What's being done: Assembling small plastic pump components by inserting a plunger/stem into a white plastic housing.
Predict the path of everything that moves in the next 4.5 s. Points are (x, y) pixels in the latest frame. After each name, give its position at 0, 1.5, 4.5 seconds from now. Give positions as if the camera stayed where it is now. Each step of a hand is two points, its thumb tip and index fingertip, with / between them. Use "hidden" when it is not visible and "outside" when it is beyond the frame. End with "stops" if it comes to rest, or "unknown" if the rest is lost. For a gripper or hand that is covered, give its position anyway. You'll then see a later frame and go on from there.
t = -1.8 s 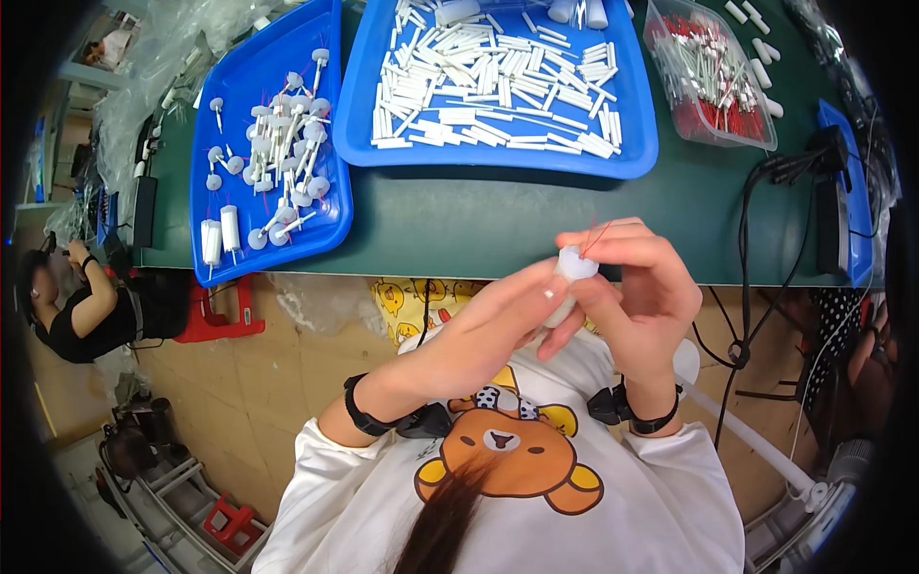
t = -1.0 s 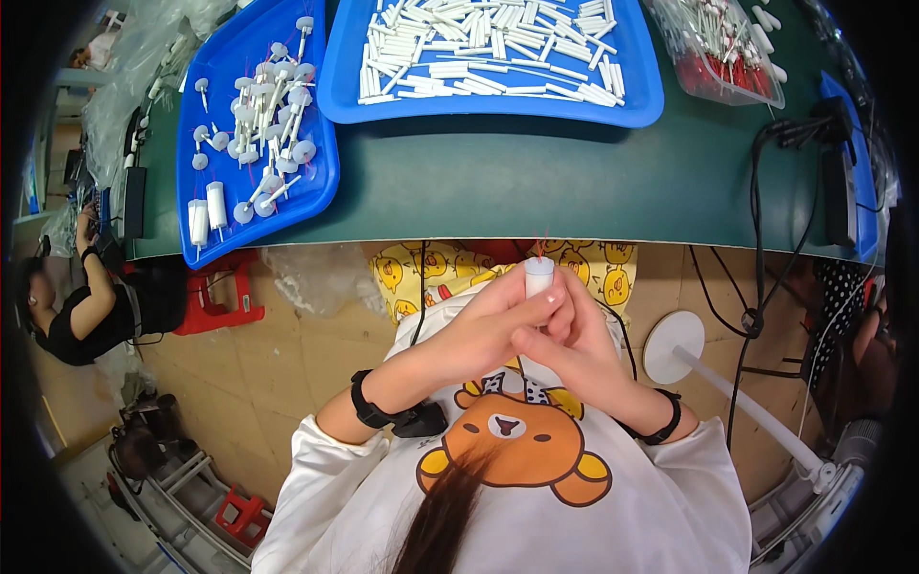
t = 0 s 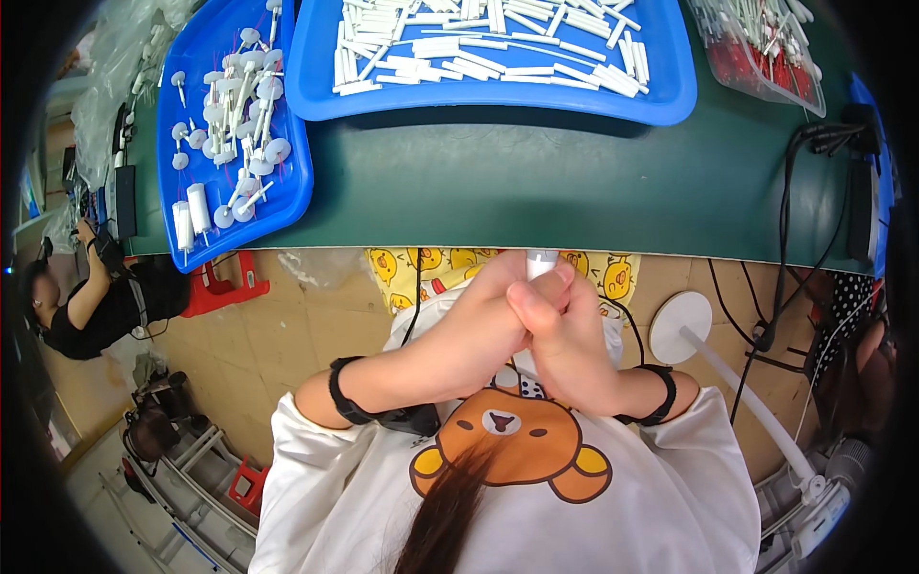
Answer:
capped white cylinder assembly with red wire: (541, 265) (534, 266) (186, 238)

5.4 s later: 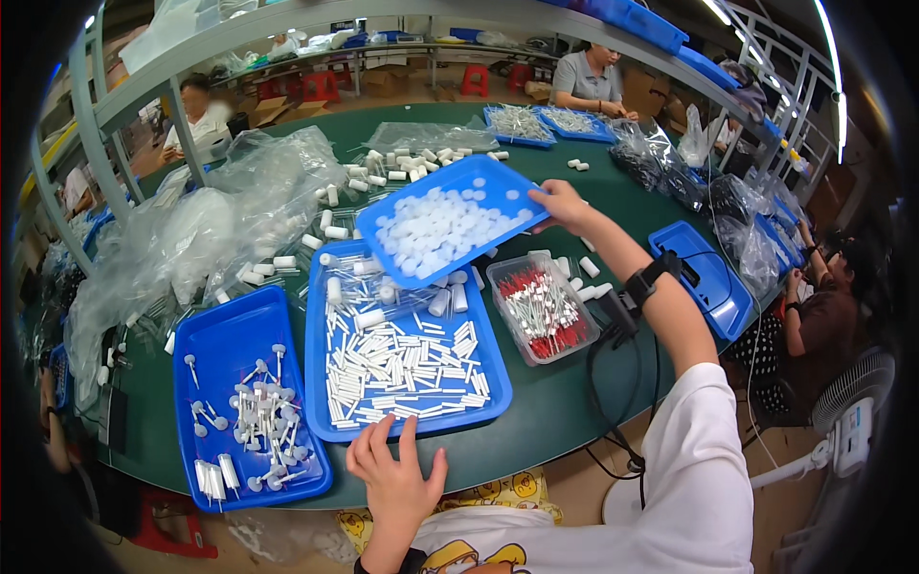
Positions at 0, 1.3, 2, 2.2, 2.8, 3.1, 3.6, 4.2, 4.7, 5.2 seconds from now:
small blue tray of translucent caps: (451, 220) (613, 204) (568, 201) stops
handful of white cylinders and clear tubes: hidden (417, 222) (417, 222) (417, 222) (407, 247) (409, 280) hidden hidden hidden hidden
handful of white cylinders and clear tubes: hidden hidden hidden hidden hidden (346, 248) (346, 248) (355, 257) (353, 289) hidden
left hand: (436, 456)/(411, 427) (434, 458)/(409, 430) (457, 468)/(428, 450) (458, 466)/(425, 452) (463, 466)/(426, 447) (463, 466)/(426, 450) (462, 464)/(422, 449) (468, 467)/(428, 455) (469, 467)/(431, 461) (470, 466)/(433, 464)
right hand: (529, 192)/(532, 200) (666, 218)/(670, 227) (493, 211)/(505, 203) (389, 206)/(407, 198) (364, 247)/(388, 257) (367, 240)/(387, 252) (320, 209)/(336, 197) (342, 265)/(354, 261) (298, 260)/(292, 245) (297, 284)/(301, 263)

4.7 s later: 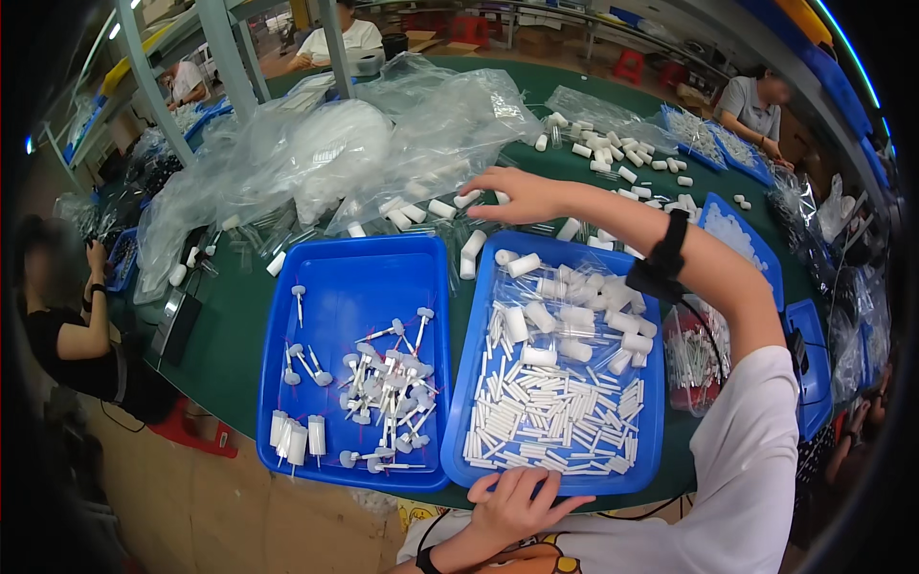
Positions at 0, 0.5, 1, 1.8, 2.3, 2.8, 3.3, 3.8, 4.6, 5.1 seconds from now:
empty clear plastic bag: (459, 126) (458, 130) (522, 155) (521, 120) stops
handful of white cylinders and clear tubes: hidden hidden (399, 214) (399, 214) (364, 217) (518, 212) (535, 213) (580, 342) hidden hidden
handful of white cylinders and clear tubes: hidden hidden hidden hidden hidden hidden hidden hidden (599, 226) (581, 306)
right hand: (473, 216)/(464, 194) (452, 237)/(457, 212) (548, 244)/(554, 250) (462, 204)/(461, 190) (341, 254)/(333, 236) (486, 226)/(485, 220) (523, 207)/(519, 207) (600, 280)/(551, 273) (583, 237)/(578, 231) (596, 234)/(565, 242)

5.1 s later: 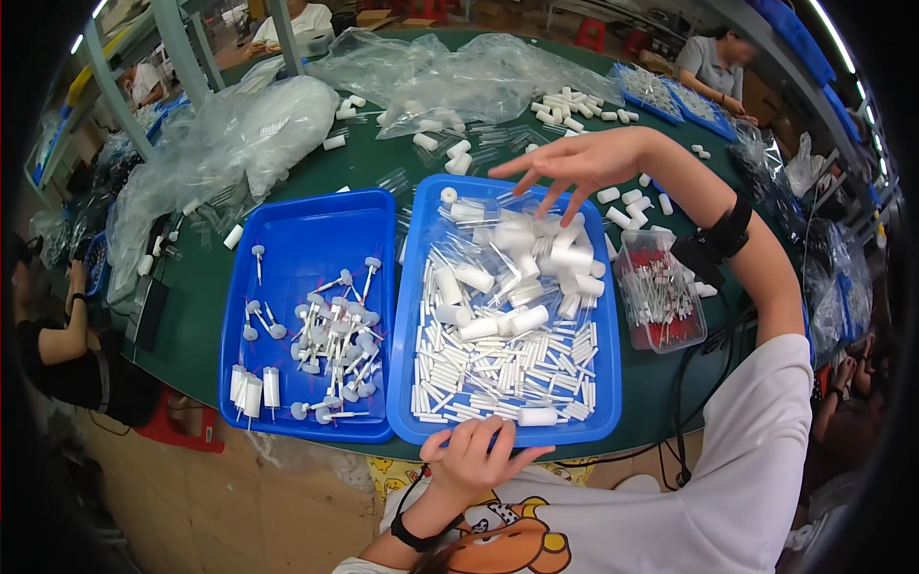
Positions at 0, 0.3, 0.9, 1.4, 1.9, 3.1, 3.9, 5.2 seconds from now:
large blue tray of white rods and cylinders: (505, 311) (514, 310) (519, 311) (519, 302) (510, 290) (483, 308) (467, 302) (539, 287)
handful of white cylinders: (627, 210) (627, 210) (613, 185) (539, 312) hidden hidden hidden hidden
right hand: (525, 166)/(500, 182) (598, 197)/(613, 171) (607, 191)/(600, 179) (548, 155)/(537, 139) (457, 166)/(463, 131) (432, 196)/(411, 157) (430, 152)/(420, 138) (681, 231)/(704, 245)

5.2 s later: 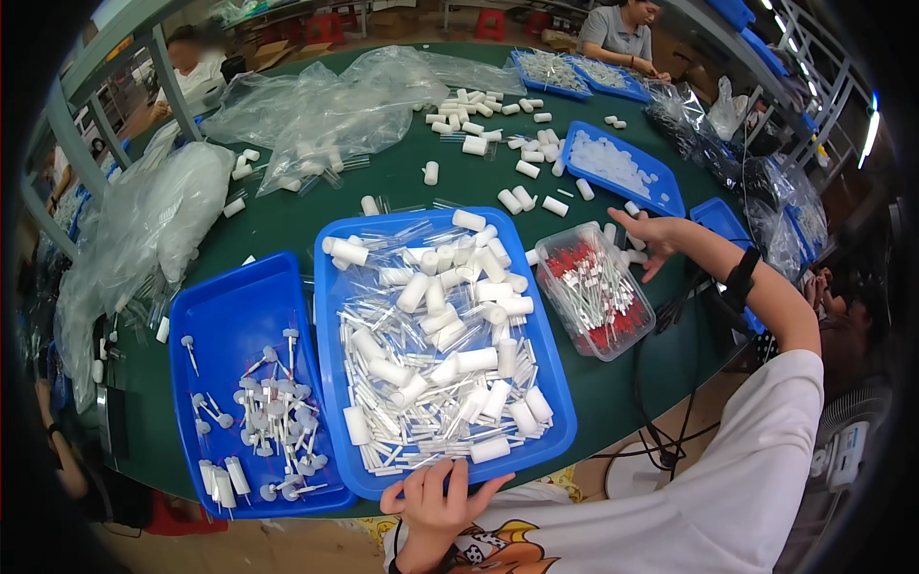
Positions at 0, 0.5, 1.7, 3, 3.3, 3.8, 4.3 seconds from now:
large blue tray of white rods and cylinders: (438, 349) (441, 345) (443, 377) (471, 438) (445, 382) (426, 315) (450, 360)
handful of white cylinders: (629, 244) (568, 209) hidden hidden hidden hidden hidden
left hand: (503, 475)/(460, 468) (500, 474)/(458, 467) (447, 505)/(465, 496) (484, 553)/(501, 540) (480, 493)/(487, 487) (496, 463)/(478, 445) (435, 495)/(427, 488)
right hand: (607, 212)/(636, 218) (562, 231)/(553, 205) (496, 400)/(533, 263) (653, 408)/(658, 370) (616, 457)/(636, 418) (342, 518)/(310, 489) outside

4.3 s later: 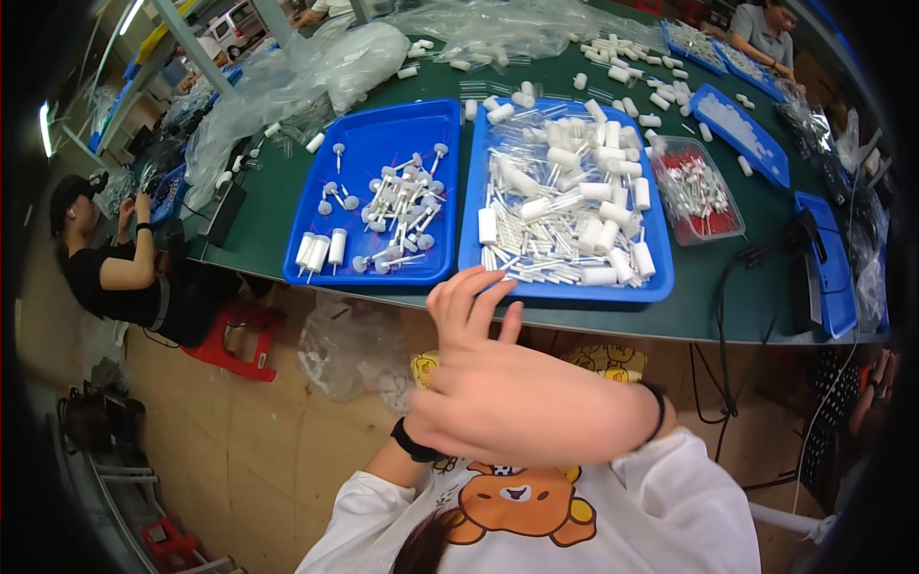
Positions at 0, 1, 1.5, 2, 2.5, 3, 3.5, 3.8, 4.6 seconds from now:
white stem with round cap and red wire: hidden (387, 256) (561, 240) (618, 267) (691, 250) (685, 249) (654, 253) (650, 243) (631, 240)
white cylindrical housing: hidden (617, 262) (617, 262) (617, 262) (619, 240) (622, 215) (629, 246) (613, 230) (630, 248)
left hand: (510, 307)/(509, 283) (384, 259)/(384, 250) (551, 235)/(546, 227) (602, 273)/(601, 264) (598, 268)/(615, 257) (620, 226)/(615, 185) (632, 249)/(632, 225) (621, 234)/(618, 212) (630, 252)/(628, 223)
right hand: (439, 413)/(456, 400) (637, 373)/(632, 364) (607, 313)/(612, 248) (636, 277)/(637, 242) (712, 243)/(689, 220) (697, 236)/(681, 217) (653, 249)/(649, 219) (647, 242)/(650, 211) (641, 235)/(637, 212)

